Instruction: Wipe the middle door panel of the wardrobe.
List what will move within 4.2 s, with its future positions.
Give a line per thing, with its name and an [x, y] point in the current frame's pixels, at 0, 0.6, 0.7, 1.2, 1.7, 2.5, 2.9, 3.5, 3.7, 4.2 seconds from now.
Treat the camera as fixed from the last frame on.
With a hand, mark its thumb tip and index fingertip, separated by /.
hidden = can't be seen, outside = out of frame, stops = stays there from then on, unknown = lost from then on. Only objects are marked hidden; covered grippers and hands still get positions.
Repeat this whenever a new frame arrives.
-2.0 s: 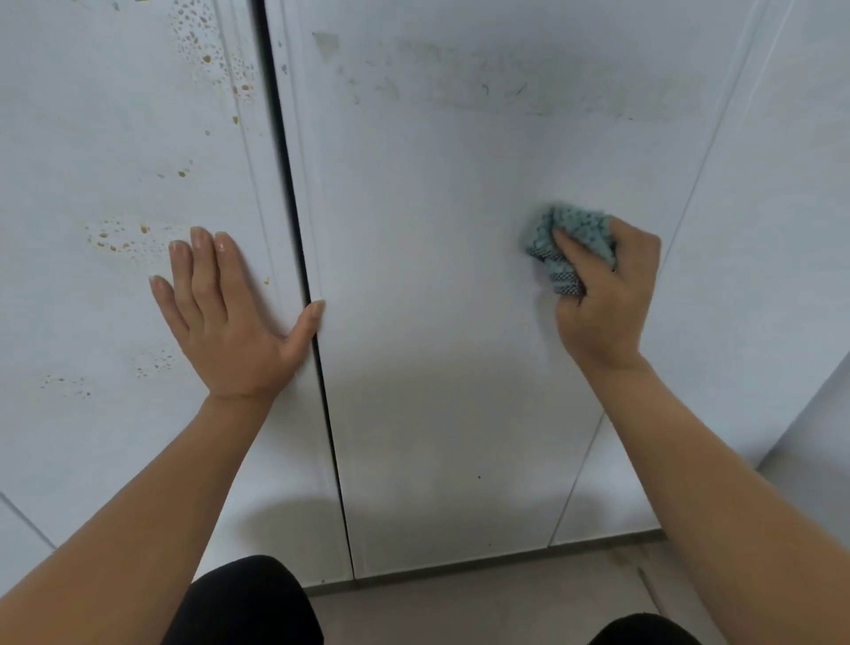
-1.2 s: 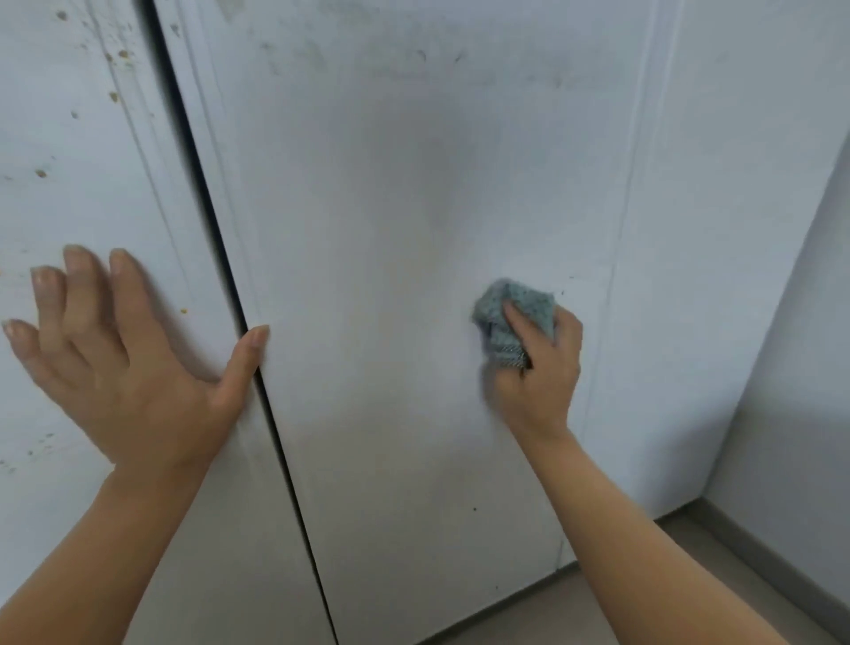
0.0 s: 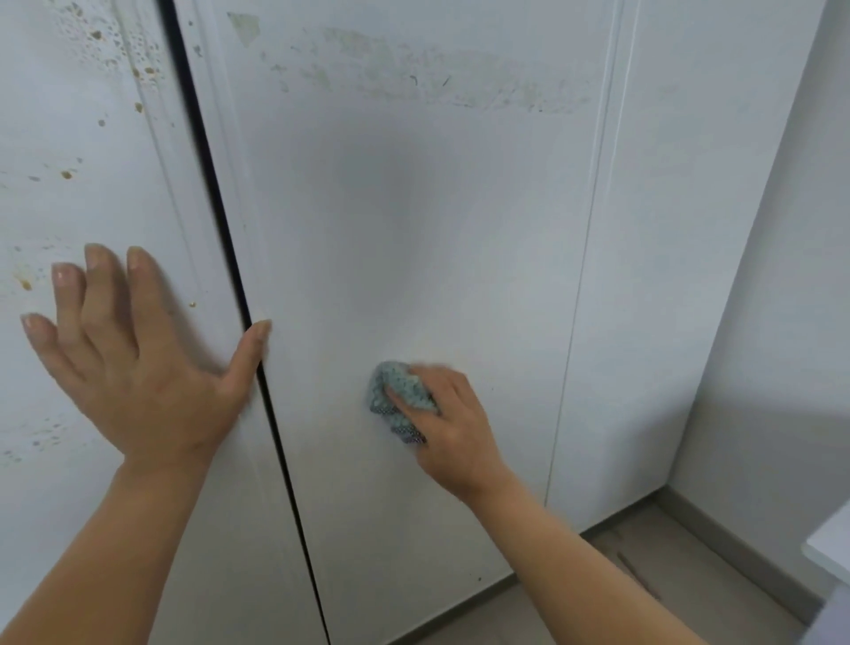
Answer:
teal knitted rag: [400, 398] [371, 409] [363, 419] [287, 468] [307, 474] [503, 390] [488, 385] [411, 412] [351, 453] [277, 508]
left hand: [244, 316]/[128, 259] [246, 316]/[121, 260] [250, 314]/[123, 257] [246, 314]/[123, 262] [239, 317]/[130, 262] [257, 361]/[142, 308] stops
right hand: [407, 402]/[401, 372] [380, 417]/[369, 386] [378, 420]/[360, 394] [302, 457]/[297, 455] [312, 461]/[321, 466] [497, 427]/[507, 375] [475, 415]/[485, 367] [410, 431]/[412, 389] [352, 454]/[345, 422] [287, 495]/[278, 475]

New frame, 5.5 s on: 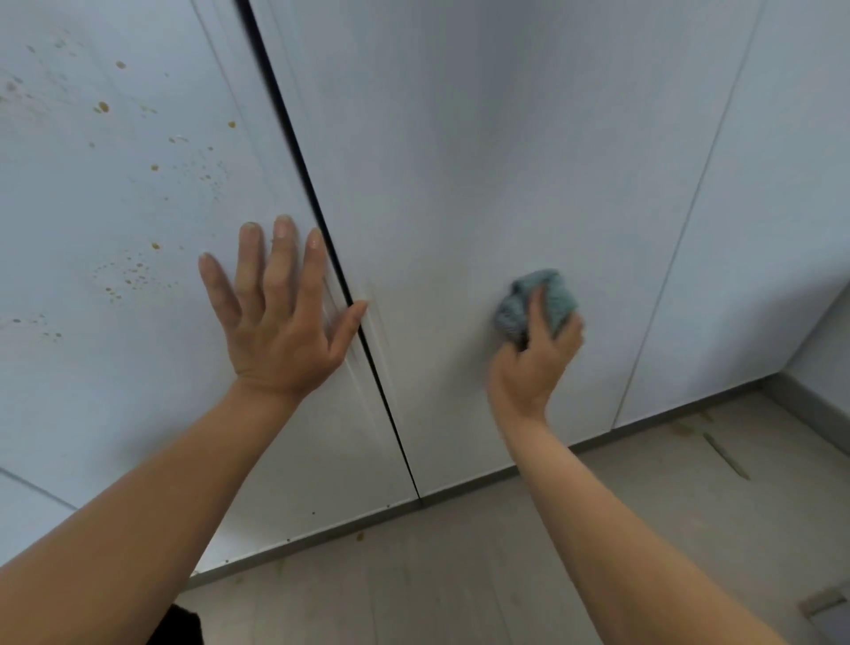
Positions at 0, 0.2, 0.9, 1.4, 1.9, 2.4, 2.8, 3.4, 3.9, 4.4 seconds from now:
teal knitted rag: [534, 306] [491, 309] [404, 356] [577, 307] [563, 327] [463, 363] [401, 408] [452, 422] [625, 348] [576, 370]
right hand: [525, 330]/[537, 285] [500, 320]/[491, 284] [410, 354]/[412, 351] [574, 326]/[584, 292] [549, 355]/[565, 314] [457, 379]/[459, 341] [405, 414]/[410, 409] [465, 437]/[455, 405] [608, 363]/[619, 351] [555, 394]/[571, 365]

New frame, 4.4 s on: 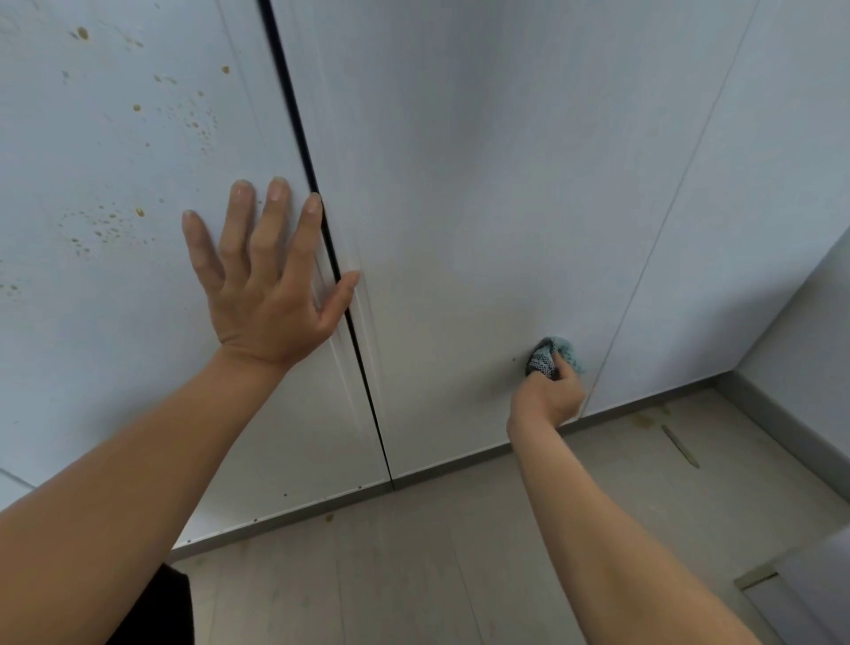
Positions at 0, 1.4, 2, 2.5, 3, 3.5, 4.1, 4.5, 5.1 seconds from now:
teal knitted rag: [552, 358] [398, 376] [583, 408] [534, 408] [447, 426] [446, 423] [428, 455] [584, 404] [537, 415]
left hand: [341, 261]/[290, 191] [341, 260]/[290, 191] [333, 309]/[274, 246] [344, 321]/[282, 259] [345, 316]/[276, 258] [348, 315]/[277, 258] [345, 316]/[276, 259] [346, 318]/[277, 261] [348, 318]/[283, 261]
right hand: [532, 380]/[548, 353] [397, 398]/[391, 372] [574, 411]/[578, 396] [531, 429]/[532, 408] [448, 446]/[439, 426] [444, 439]/[439, 424] [435, 485]/[427, 458] [581, 422]/[584, 406] [536, 429]/[536, 414]

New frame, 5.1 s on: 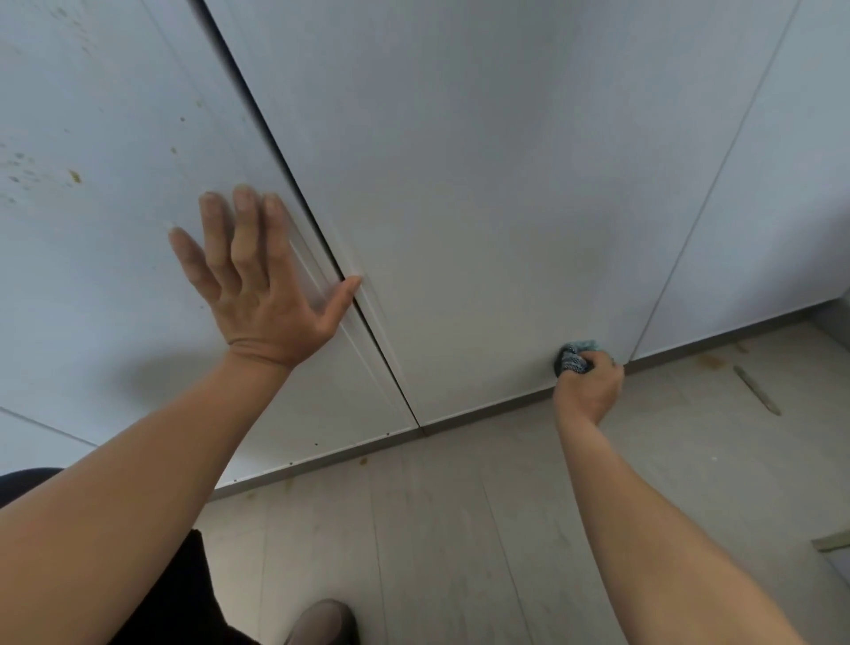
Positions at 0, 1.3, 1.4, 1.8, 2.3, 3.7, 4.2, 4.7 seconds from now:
teal knitted rag: [575, 359] [507, 407] [613, 374] [605, 356] [570, 372] [775, 341] [746, 343] [647, 383]
left hand: [340, 261]/[247, 197] [340, 260]/[247, 197] [340, 260]/[246, 196] [338, 259]/[245, 196] [340, 260]/[244, 194] [494, 325]/[509, 281] unknown
right hand: [573, 375]/[574, 358] [515, 420]/[508, 406] [614, 384]/[614, 372] [598, 373]/[597, 364] [564, 384]/[563, 375] [775, 350]/[784, 350] [735, 347]/[755, 357] [652, 389]/[660, 386]

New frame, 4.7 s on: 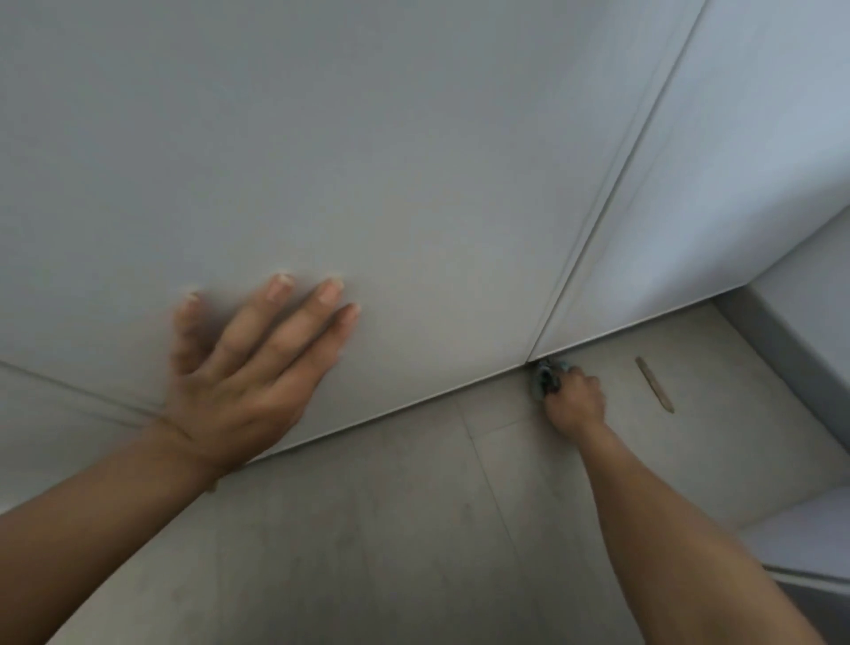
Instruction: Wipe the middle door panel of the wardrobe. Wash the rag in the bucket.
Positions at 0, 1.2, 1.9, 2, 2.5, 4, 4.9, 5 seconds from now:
teal knitted rag: [549, 379] [387, 454] hidden hidden hidden outside outside outside
left hand: [322, 335]/[333, 289] [248, 508]/[265, 508] unknown
right hand: [552, 387]/[562, 381] [396, 468]/[399, 451] unknown

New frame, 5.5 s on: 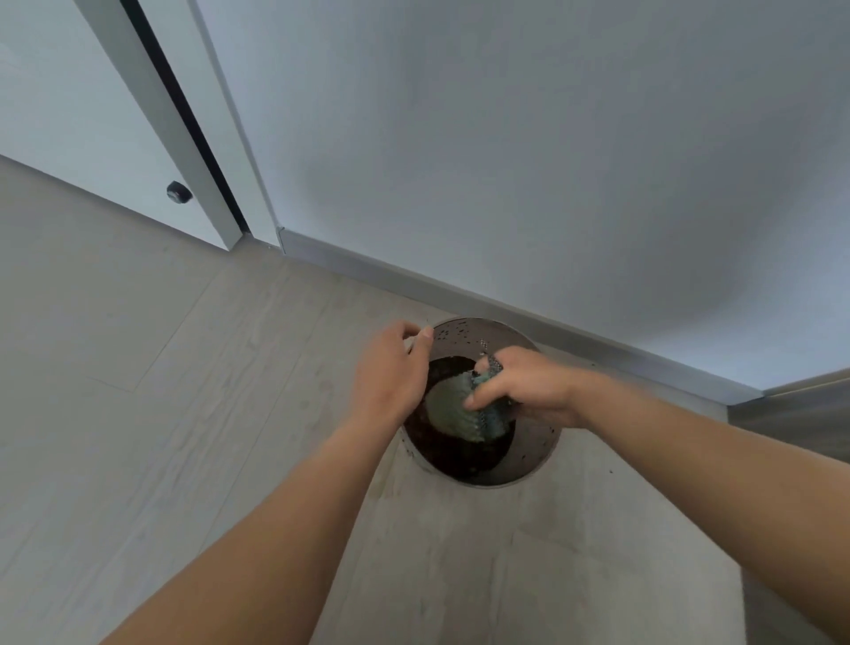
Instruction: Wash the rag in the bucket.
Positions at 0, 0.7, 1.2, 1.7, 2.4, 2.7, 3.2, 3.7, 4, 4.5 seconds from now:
teal knitted rag: [469, 403] [503, 393] [485, 380] [478, 414] [526, 384] [534, 351] [503, 380] [503, 365] [531, 343] [518, 340]
left hand: [426, 323]/[423, 335] [474, 386]/[480, 383] [466, 420]/[502, 416] [467, 429]/[495, 426] [467, 359]/[479, 358] [423, 364]/[435, 325] [413, 344]/[428, 329] stops
right hand: [465, 411]/[460, 399] [503, 387]/[512, 375] [463, 370]/[468, 375] [476, 365]/[468, 394] [493, 351]/[479, 339] [503, 293]/[483, 320] [488, 317]/[503, 361] [468, 367]/[466, 357] [497, 284]/[507, 338] [487, 351]/[511, 374]

